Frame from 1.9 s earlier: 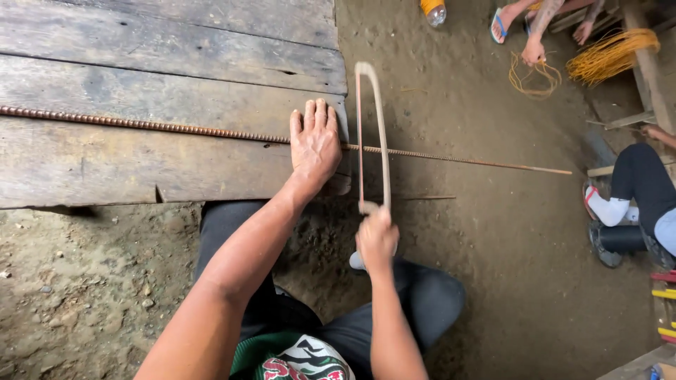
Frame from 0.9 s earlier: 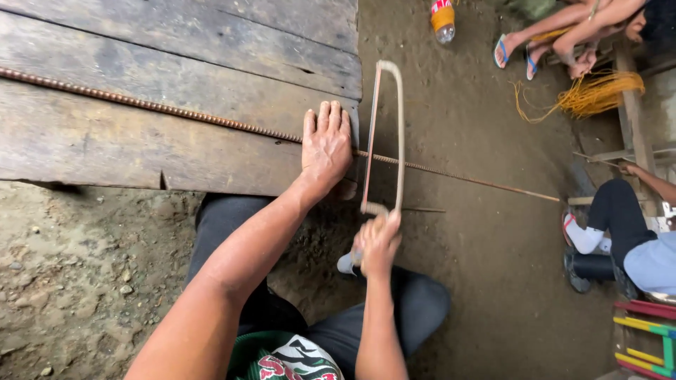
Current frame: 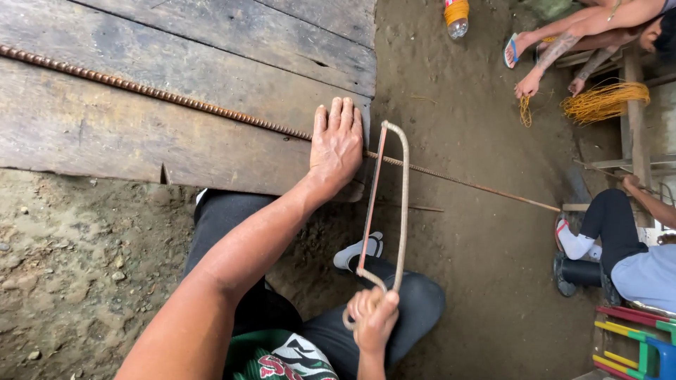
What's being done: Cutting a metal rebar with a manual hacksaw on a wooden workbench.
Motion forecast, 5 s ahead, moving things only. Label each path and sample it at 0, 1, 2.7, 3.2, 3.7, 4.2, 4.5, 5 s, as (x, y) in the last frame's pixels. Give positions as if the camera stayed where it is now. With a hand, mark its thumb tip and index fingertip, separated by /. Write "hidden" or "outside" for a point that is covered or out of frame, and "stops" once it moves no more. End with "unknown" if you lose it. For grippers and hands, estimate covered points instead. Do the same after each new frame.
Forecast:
hacksaw with bent rebar frame: (387, 213) hidden hidden (398, 97) (382, 210) (406, 142) (407, 146) (389, 187)
left hand: (354, 131)/(355, 107) (359, 127)/(357, 121) (349, 119)/(353, 96) (346, 121)/(351, 96) (351, 122)/(356, 98) stops

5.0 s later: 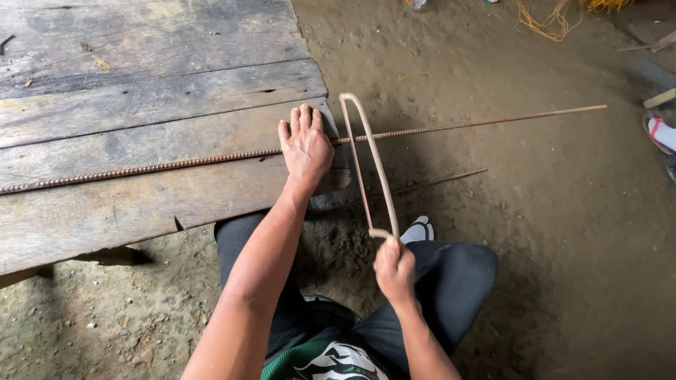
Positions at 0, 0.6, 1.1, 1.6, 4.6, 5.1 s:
hacksaw with bent rebar frame: (371, 171) (381, 207) (363, 135) (378, 204) (360, 106) (365, 156)
left hand: (318, 135)/(315, 111) (317, 136)/(314, 111) (318, 139)/(316, 114) (318, 138)/(316, 112) (302, 82)/(290, 76) (298, 117)/(277, 98)
right hand: (388, 238)/(371, 251) (404, 280)/(403, 303) (383, 193)/(365, 199) (396, 272)/(385, 287) (380, 184)/(367, 209) (385, 235)/(381, 242)

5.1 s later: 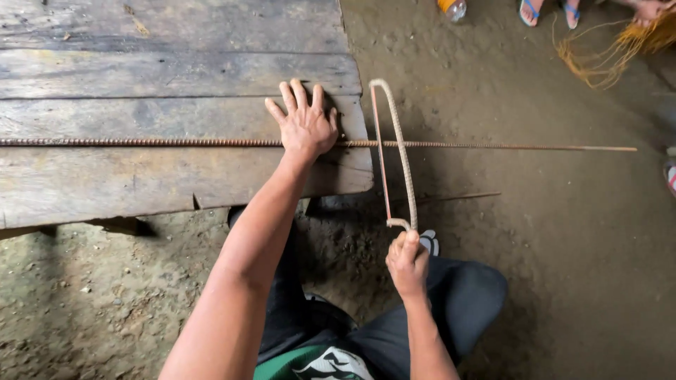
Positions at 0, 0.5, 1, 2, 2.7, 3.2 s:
hacksaw with bent rebar frame: (394, 160) (389, 102) (406, 181) (397, 135) (395, 125) (407, 217)
right hand: (403, 242)/(397, 248) (407, 169)/(397, 196) (435, 263)/(420, 277) (417, 216)/(411, 234) (412, 208)/(401, 228) (436, 299)/(413, 321)

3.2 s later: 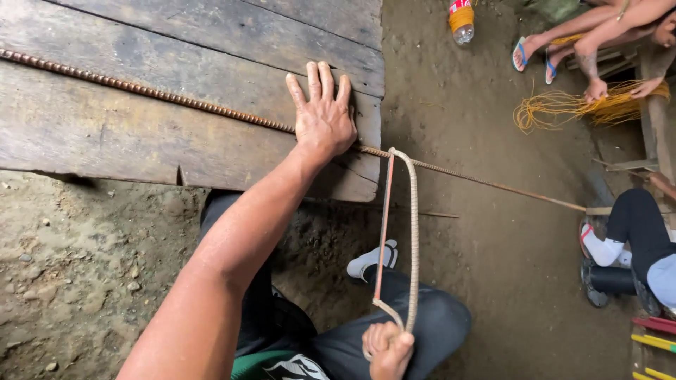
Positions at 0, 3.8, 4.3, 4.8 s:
hacksaw with bent rebar frame: (399, 241) (415, 111) (410, 176) (402, 214)
left hand: (345, 111)/(344, 80) (368, 143)/(364, 147) (364, 149)/(365, 150) (360, 150)/(365, 149)
right hand: (414, 329)/(384, 346) (419, 177)/(403, 202) (423, 261)/(405, 268) (407, 301)/(392, 306)

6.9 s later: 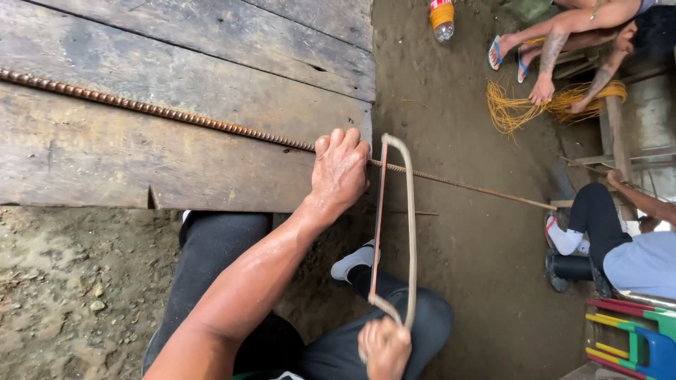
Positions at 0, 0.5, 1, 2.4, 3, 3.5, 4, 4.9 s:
hacksaw with bent rebar frame: (395, 230) (404, 128) (410, 135) (384, 232) (405, 141) (412, 118) (390, 226) (419, 111)
right hand: (399, 317)/(382, 340) (418, 217)/(389, 240) (415, 229)/(389, 246) (402, 328)/(382, 350) (417, 223)/(382, 237) (418, 206)/(390, 223) (404, 303)/(379, 319) (416, 205)/(382, 218)

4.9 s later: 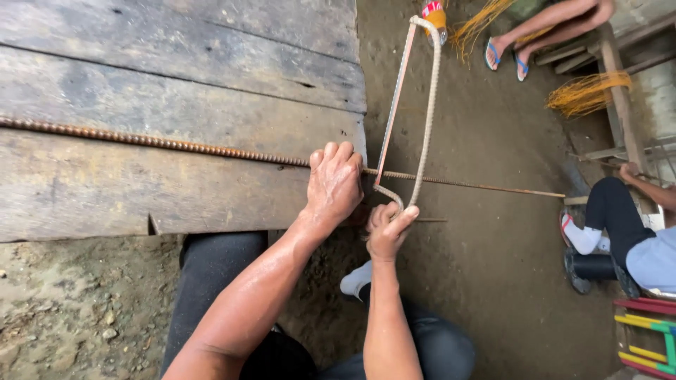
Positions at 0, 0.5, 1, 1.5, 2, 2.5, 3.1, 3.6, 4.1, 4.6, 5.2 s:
hacksaw with bent rebar frame: (412, 120) (395, 215) (394, 221) (397, 140) (392, 130) (403, 210) (401, 140) (407, 215) (396, 152) (416, 230) (405, 249)
right hand: (416, 214)/(384, 228) (413, 294)/(387, 316) (408, 301)/(383, 323) (426, 224)/(396, 247) (431, 194)/(404, 225) (438, 277)/(411, 300) (423, 223)/(386, 231) (446, 304)/(415, 332) (429, 232)/(400, 259) (470, 321)/(437, 353) (435, 350)/(408, 369)

